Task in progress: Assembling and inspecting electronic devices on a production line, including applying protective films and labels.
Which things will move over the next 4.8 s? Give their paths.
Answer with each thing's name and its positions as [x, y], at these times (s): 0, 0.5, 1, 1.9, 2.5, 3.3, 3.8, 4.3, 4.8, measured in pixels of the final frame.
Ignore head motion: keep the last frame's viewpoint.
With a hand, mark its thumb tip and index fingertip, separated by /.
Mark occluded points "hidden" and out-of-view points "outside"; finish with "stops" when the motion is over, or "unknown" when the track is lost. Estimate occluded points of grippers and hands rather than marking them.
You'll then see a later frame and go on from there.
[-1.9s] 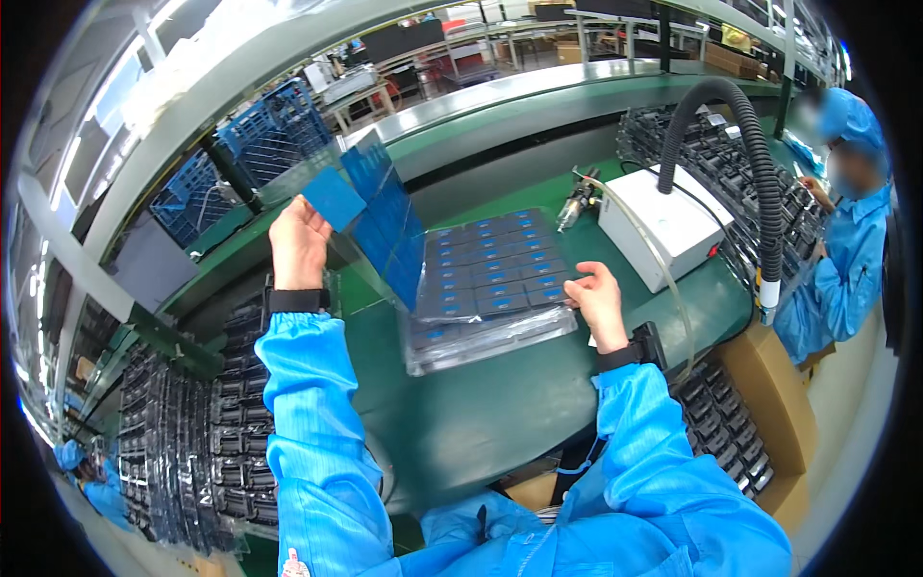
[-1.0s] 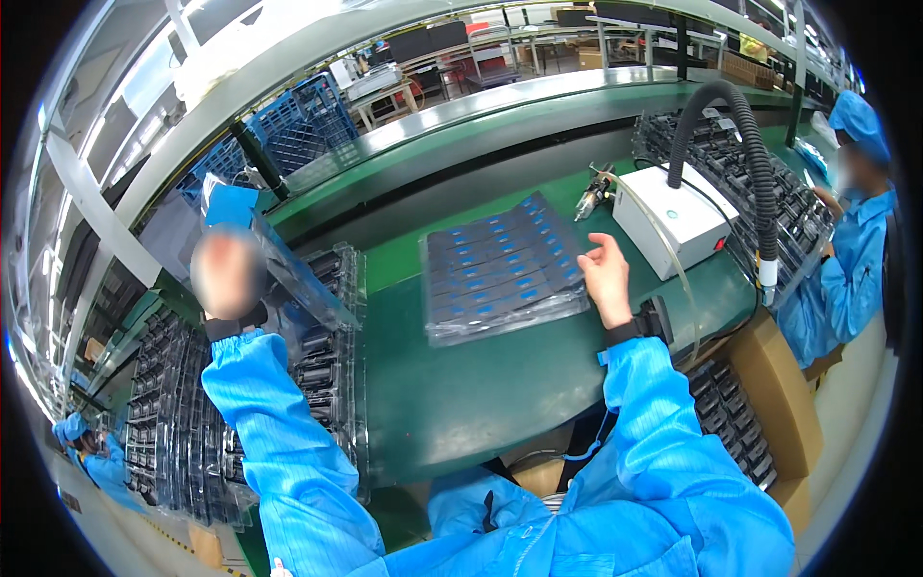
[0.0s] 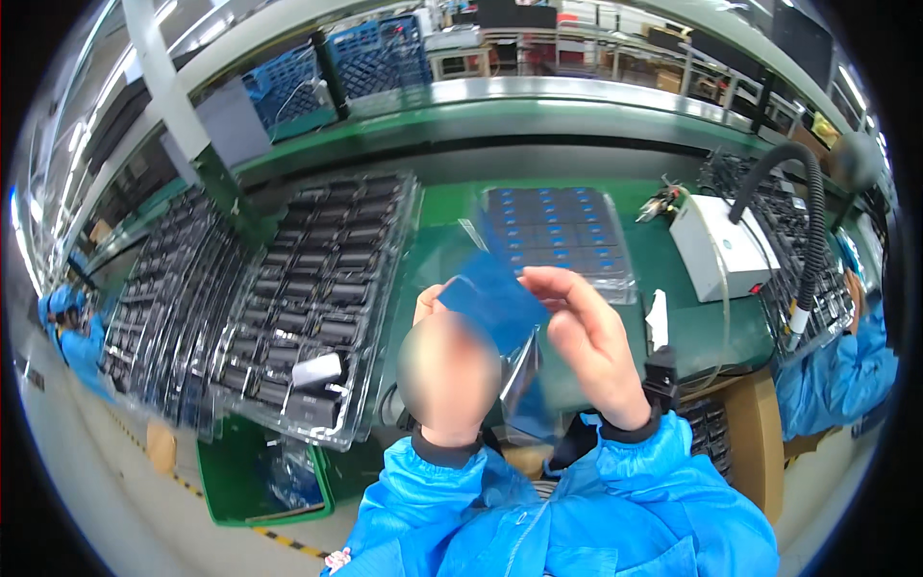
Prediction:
clear plastic backing sheet: [508, 325] [474, 365] [468, 397] [474, 367] [517, 359] [472, 354] [501, 337] [479, 385] [488, 386]
bunch of blue-backed label cards: hidden hidden [490, 454] [485, 429] [474, 397] [554, 244] stops
bunch of blue-backed label cards: hidden hidden hidden hidden hidden hidden [421, 364] [597, 242] [496, 363]
left hand: [439, 306]/[451, 284] [439, 443]/[477, 419] [480, 487]/[480, 487] [478, 443]/[489, 447] [487, 425]/[470, 406] [388, 373]/[422, 358] [458, 381]/[463, 361] [405, 366]/[433, 373] [425, 379]/[462, 400]
right hand: [544, 326]/[532, 268] [487, 464]/[461, 416] [512, 452]/[493, 443] [487, 454]/[481, 415] [476, 428]/[468, 385] [554, 263]/[577, 243] [432, 395]/[432, 337] [597, 237]/[574, 245] [507, 386]/[502, 380]

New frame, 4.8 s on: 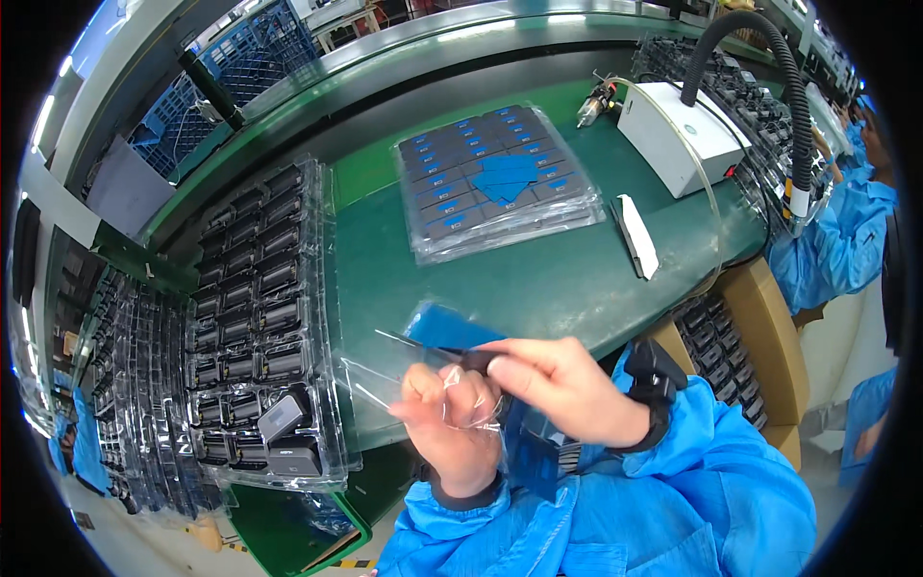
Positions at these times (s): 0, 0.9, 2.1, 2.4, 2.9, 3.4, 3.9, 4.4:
clear plastic backing sheet: [469, 382] [458, 366] [416, 399] [391, 382] [410, 394] [367, 388] [376, 390] [401, 400]
bunch of blue-backed label cards: [469, 355] [483, 239] [513, 175] [513, 175] [513, 175] [513, 175] [513, 175] hidden
bunch of blue-backed label cards: hidden hidden [512, 284] [470, 373] [590, 252] [438, 365] [442, 345] [553, 137]
left hand: [388, 402]/[444, 405] [382, 375]/[420, 370] [385, 395]/[377, 401] [319, 396]/[346, 378] [329, 406]/[355, 364] [369, 378]/[394, 376] [371, 382]/[410, 389] [330, 395]/[357, 391]
right hand: [493, 375]/[484, 363] [511, 190]/[493, 219] [556, 245]/[507, 260] [514, 386]/[496, 337] [629, 224]/[582, 230] [457, 395]/[446, 349] [468, 362]/[454, 334] [555, 168]/[553, 174]

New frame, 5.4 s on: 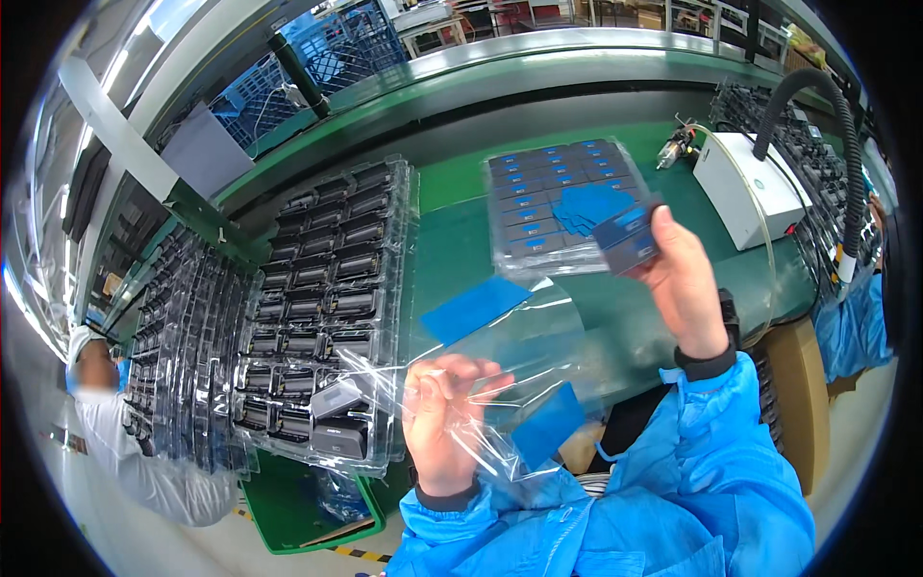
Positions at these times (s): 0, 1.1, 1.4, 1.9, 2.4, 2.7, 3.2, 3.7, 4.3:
clear plastic backing sheet: [490, 378] [471, 314] [408, 364] [449, 378] [341, 473] outside [312, 502] [336, 505] [336, 505]
blue-backed label card: hidden [538, 316] [475, 313] [510, 394] [613, 281] [619, 283] [623, 268] [612, 188] [592, 235]
bunch of blue-backed label cards: [627, 238] [582, 230] [571, 229] [571, 229] hidden hidden hidden hidden hidden
left hand: [423, 388]/[448, 383] [455, 393]/[484, 337] [411, 399]/[396, 358] [409, 402]/[454, 358] [313, 502]/[335, 460] [252, 567]/[240, 549] [358, 485]/[325, 485] [286, 506]/[278, 502] [668, 496]/[677, 478]
right hand: [661, 210]/[614, 224] [601, 202]/[615, 185] [564, 215]/[572, 183] [515, 421]/[502, 370] [646, 254]/[618, 267] [644, 254]/[627, 267] [648, 241]/[632, 252] [623, 189]/[625, 189] [578, 377]/[564, 362]

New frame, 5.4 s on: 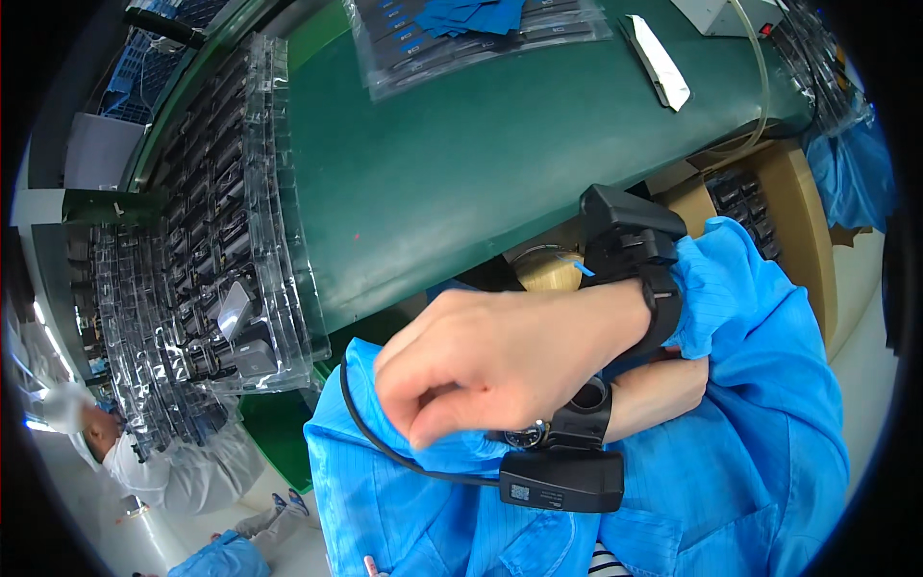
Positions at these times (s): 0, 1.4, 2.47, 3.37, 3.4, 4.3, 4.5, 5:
blue-backed label card: [498, 14] [498, 14] [498, 14] [480, 177] [493, 181] [579, 180] [564, 174] [521, 110]
dark gray faceplate label: hidden hidden hidden [464, 164] [478, 169] [580, 194] [656, 163] [649, 120]
left hand: [620, 377]/[614, 354] [652, 359]/[649, 335] [552, 257]/[569, 234] [430, 220]/[427, 185] [442, 209]/[446, 179] [541, 168]/[549, 177] [527, 142]/[531, 150] [397, 183]/[327, 155]
right hand: [421, 444]/[434, 427] [497, 375]/[501, 362] [526, 18]/outside [544, 141]/[530, 130] [542, 154]/[528, 141] [618, 186]/[616, 163] [634, 189]/[641, 171] [673, 135]/[687, 137]

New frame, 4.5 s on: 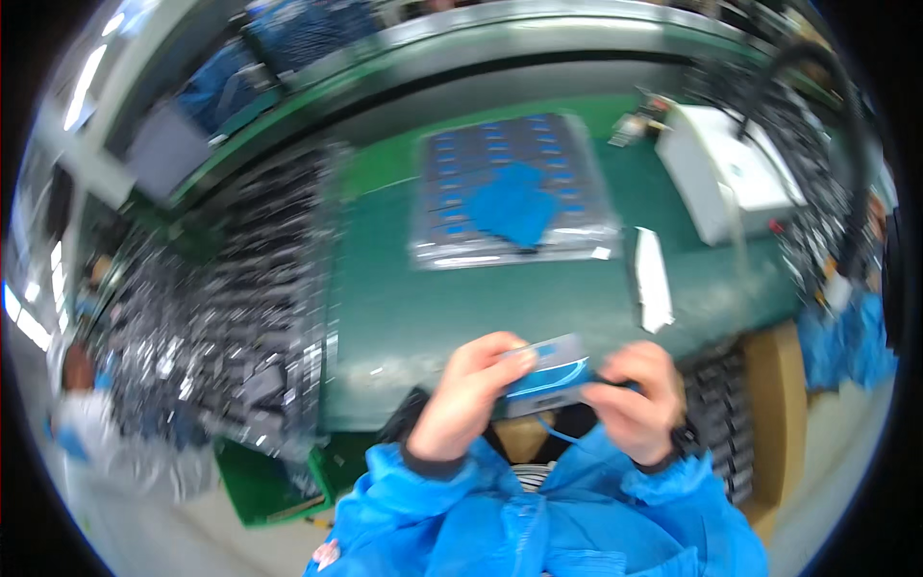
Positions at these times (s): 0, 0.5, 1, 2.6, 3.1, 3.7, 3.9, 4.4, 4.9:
blue-backed label card: [545, 375] [534, 310] stops
dark gray faceplate label: [613, 384] [630, 338] [570, 341] [696, 482] [710, 475] [693, 429] [597, 411] [575, 380] [499, 417]
black and gray electronic device: [264, 385] [264, 385] [274, 372] [772, 335] [778, 337] [496, 410] [452, 417] stops
left hand: [527, 345]/[529, 349] [426, 347]/[384, 312] [294, 378]/[245, 361] [768, 311]/[774, 330] [774, 311]/[779, 328] [454, 404]/[482, 383] [406, 407]/[440, 392] [399, 389]/[433, 388] [409, 390]/[435, 394]
right hand: [592, 397]/[597, 390] [645, 354]/[656, 357] [592, 353]/[604, 354] [714, 489]/[720, 488] [721, 482]/[727, 478] [700, 442]/[697, 430] [616, 423]/[623, 415] [596, 397]/[603, 390] [536, 415]/[542, 412]

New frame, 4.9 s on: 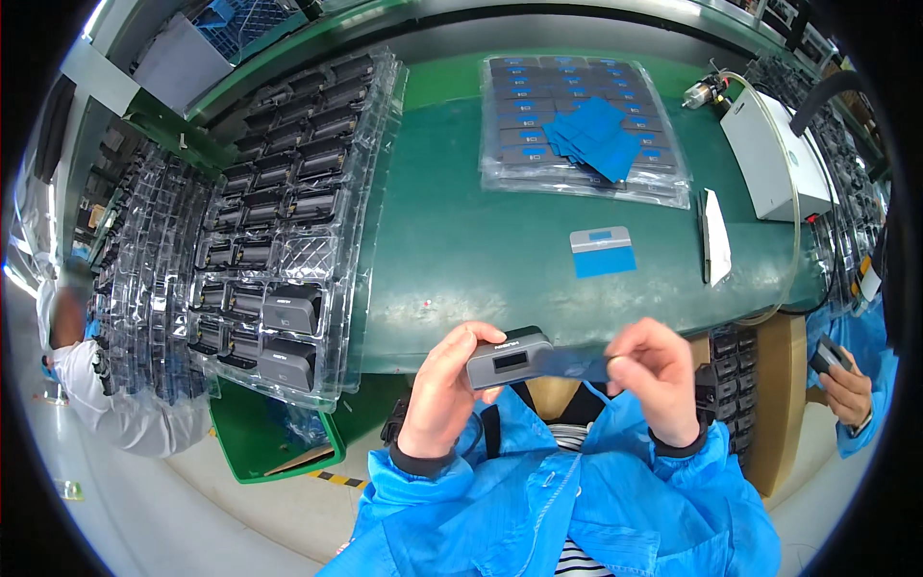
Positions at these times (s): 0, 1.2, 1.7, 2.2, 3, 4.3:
dark gray faceplate label: [574, 365] [539, 365] [534, 350] [553, 346] [565, 339] [565, 346]
black and gray electronic device: [509, 359] [539, 357] [533, 344] [552, 340] [566, 333] [567, 340]
left hand: [467, 332]/[496, 337] [539, 387]/[536, 342] [531, 364]/[522, 326] [560, 367]/[542, 322] [539, 340]/[543, 310] [546, 364]/[543, 315]
right hand: [616, 362]/[621, 360] [577, 358]/[585, 355] [588, 370]/[583, 322] [580, 322]/[571, 346] [600, 334]/[583, 342] [600, 355]/[580, 357]

